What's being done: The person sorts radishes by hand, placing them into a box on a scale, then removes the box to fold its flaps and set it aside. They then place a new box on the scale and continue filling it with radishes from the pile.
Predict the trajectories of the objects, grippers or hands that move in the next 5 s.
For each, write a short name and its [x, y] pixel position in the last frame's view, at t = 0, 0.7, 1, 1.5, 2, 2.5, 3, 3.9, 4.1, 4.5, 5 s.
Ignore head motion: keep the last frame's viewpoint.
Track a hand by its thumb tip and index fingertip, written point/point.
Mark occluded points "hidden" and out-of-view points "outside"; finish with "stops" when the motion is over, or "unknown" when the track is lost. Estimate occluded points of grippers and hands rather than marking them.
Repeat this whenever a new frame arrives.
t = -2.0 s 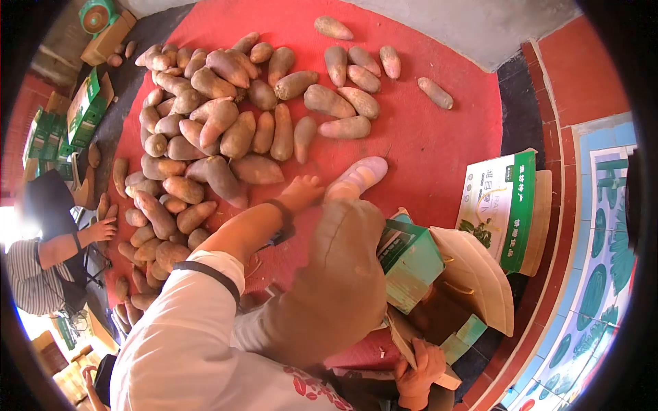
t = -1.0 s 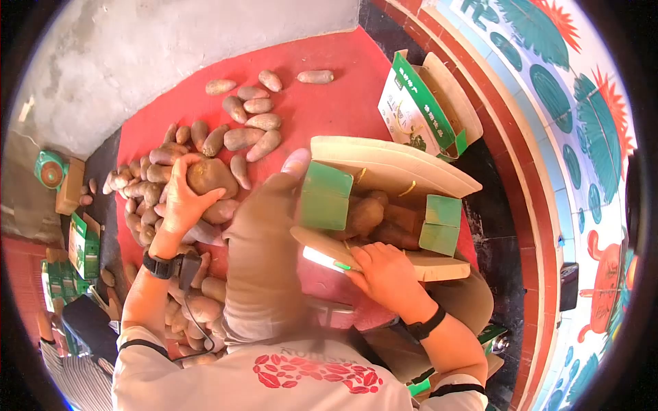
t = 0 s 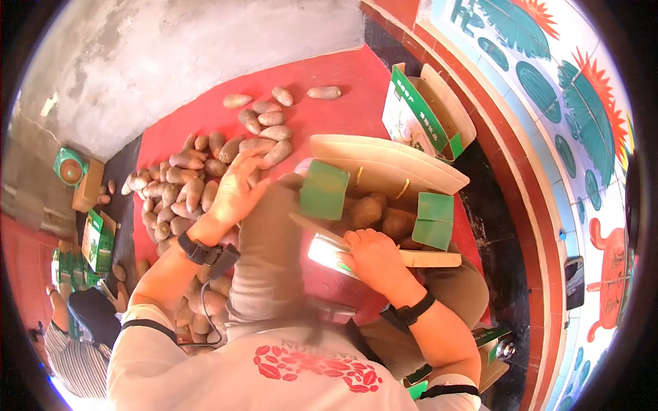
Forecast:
left hand: [266, 182]/[265, 167] [231, 278]/[229, 270] [229, 278]/[226, 270] [210, 240]/[201, 221] [211, 234]/[200, 214] [212, 233]/[202, 217] [224, 235]/[218, 217] [210, 242]/[209, 229] [240, 261]/[243, 244] [250, 261]/[253, 255] [245, 280]/[242, 275]
right hand: [344, 257]/[352, 245] [343, 252]/[347, 235] [343, 251]/[346, 232] [347, 246]/[348, 227] [345, 243]/[346, 222] stops

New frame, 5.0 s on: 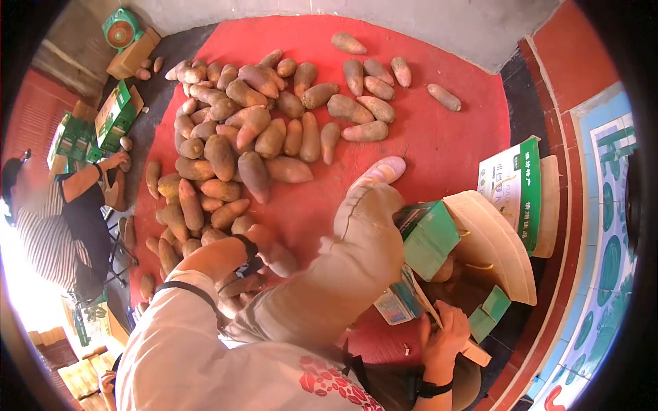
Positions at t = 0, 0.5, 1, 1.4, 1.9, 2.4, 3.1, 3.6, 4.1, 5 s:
long pinkish radish: [278, 259] [268, 252] [252, 245] [253, 244] [258, 236] hidden hidden hidden hidden [253, 209]
left hand: [267, 255]/[265, 245] [267, 258]/[260, 246] [249, 250]/[234, 233] [255, 251]/[239, 228] [252, 245]/[252, 223] [252, 247]/[263, 234] [253, 256]/[260, 244] [248, 259]/[257, 248] [256, 254]/[259, 245] [239, 215]/[230, 204]
right hand: [425, 318]/[440, 304] [422, 322]/[437, 313] [416, 331]/[435, 318] [459, 333]/[470, 324] [463, 324]/[470, 320] [455, 320]/[461, 318] [457, 315]/[461, 312] [458, 314]/[461, 310] stops

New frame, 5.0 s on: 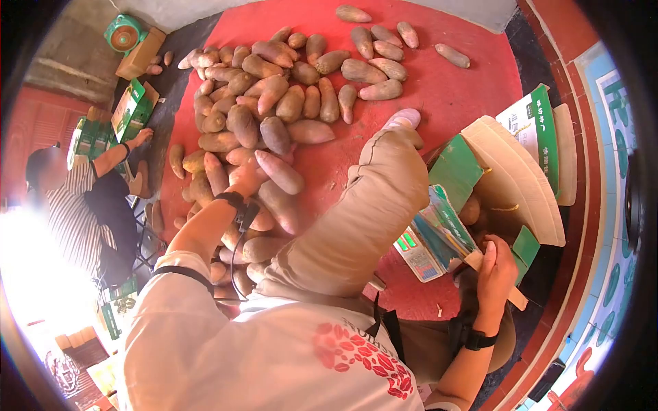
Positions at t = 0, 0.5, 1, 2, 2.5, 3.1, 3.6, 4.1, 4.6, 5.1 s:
long pinkish radish: [279, 171] [279, 171] [279, 171] [289, 182] [306, 96] [493, 198] [483, 231] [469, 234] stops
left hand: [265, 175]/[256, 166] [247, 220]/[243, 198] [261, 183]/[251, 159] [281, 193]/[274, 174] [286, 129]/[265, 104] [478, 216]/[493, 186] [485, 240]/[484, 218] [464, 194]/[467, 167] [398, 153]/[404, 134] [269, 178]/[264, 172]
right hand: [493, 245]/[490, 239] [494, 242]/[491, 238] [495, 240]/[491, 236] [490, 248]/[492, 240] [508, 253]/[509, 240] [518, 254]/[525, 256] [522, 258]/[529, 261] [512, 257]/[520, 258] [508, 252]/[516, 246] [496, 248]/[499, 238]

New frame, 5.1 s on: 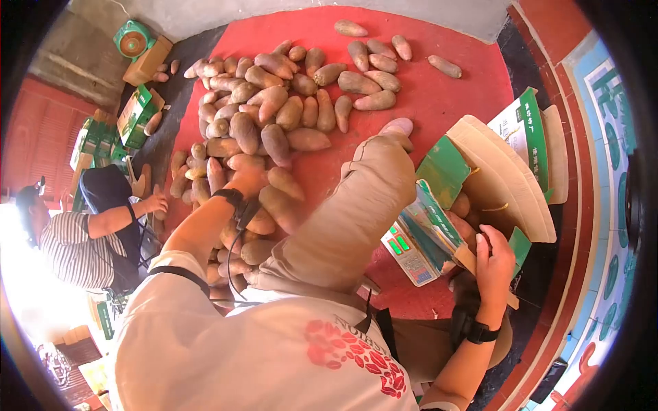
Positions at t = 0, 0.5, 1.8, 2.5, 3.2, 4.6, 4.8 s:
tapered brown radish: [286, 183] [287, 182] [317, 131] [481, 219] [484, 198] [479, 199] [475, 198]
left hand: [267, 180]/[263, 175] [275, 185]/[272, 165] [303, 146]/[295, 111] [468, 217]/[494, 203] [470, 200]/[490, 182] [460, 199]/[486, 191] [453, 200]/[474, 200]
right hand: [483, 237]/[486, 228] [476, 235]/[479, 227] [467, 244]/[470, 237] [457, 247]/[461, 250] stops

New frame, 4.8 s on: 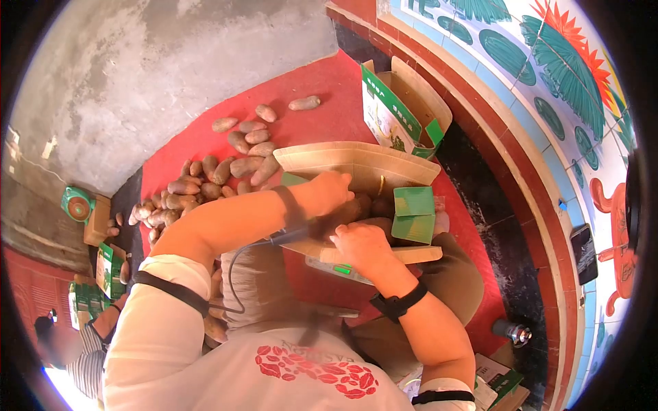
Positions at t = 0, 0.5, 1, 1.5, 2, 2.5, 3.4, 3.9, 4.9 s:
green and white cardboard box: [360, 206] [360, 206] [360, 206] [360, 206] [360, 206] [360, 206] [354, 194] [353, 184] [447, 245]
tapered brown radish: [335, 192] [322, 198] [314, 201] hidden hidden hidden hidden hidden hidden
left hand: [326, 206]/[347, 193] [316, 212]/[309, 202] [254, 181]/[251, 172] [216, 214]/[212, 209] [216, 228]/[212, 229] [216, 219]/[212, 212] [280, 245]/[282, 220] [299, 221]/[291, 212] [412, 231]/[407, 229]
right hand: [332, 240]/[344, 240] [336, 238]/[347, 237] [354, 214]/[362, 215] [370, 194]/[377, 195] [365, 200]/[373, 200] [364, 206]/[373, 206] [406, 190]/[416, 177] [389, 149]/[393, 133] [496, 273]/[500, 276]

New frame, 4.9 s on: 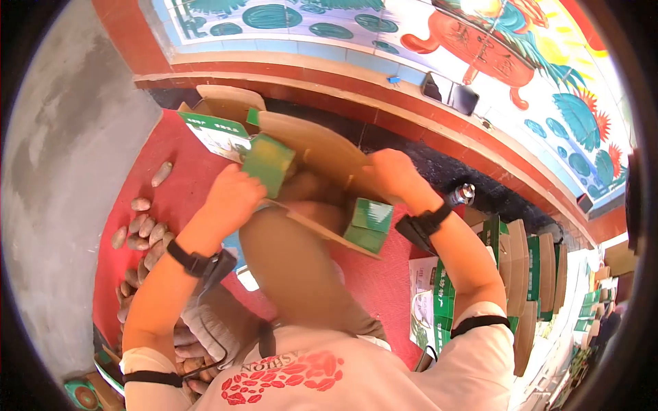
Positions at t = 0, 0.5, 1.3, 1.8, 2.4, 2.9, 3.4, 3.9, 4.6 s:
green and white cardboard box: [317, 187] [411, 223] stops
green and white cardboard box: [444, 306] [444, 306] [444, 306] [450, 312] [447, 308] [443, 312] [464, 307] [378, 200] [211, 130]
left hand: [259, 199]/[253, 200] [271, 180]/[271, 172] [186, 231]/[181, 221] [185, 236]/[183, 229] [189, 236]/[186, 230] [189, 238]/[185, 233] [190, 240]/[185, 234] [181, 249]/[175, 242] [167, 261]/[160, 255]
right hand: [364, 171]/[373, 170] [458, 222]/[459, 226] [489, 289]/[500, 287] [495, 298]/[503, 297] [485, 285]/[492, 289] [454, 287]/[457, 285] [524, 263]/[524, 262] [553, 156]/[553, 151] [205, 128]/[212, 119]

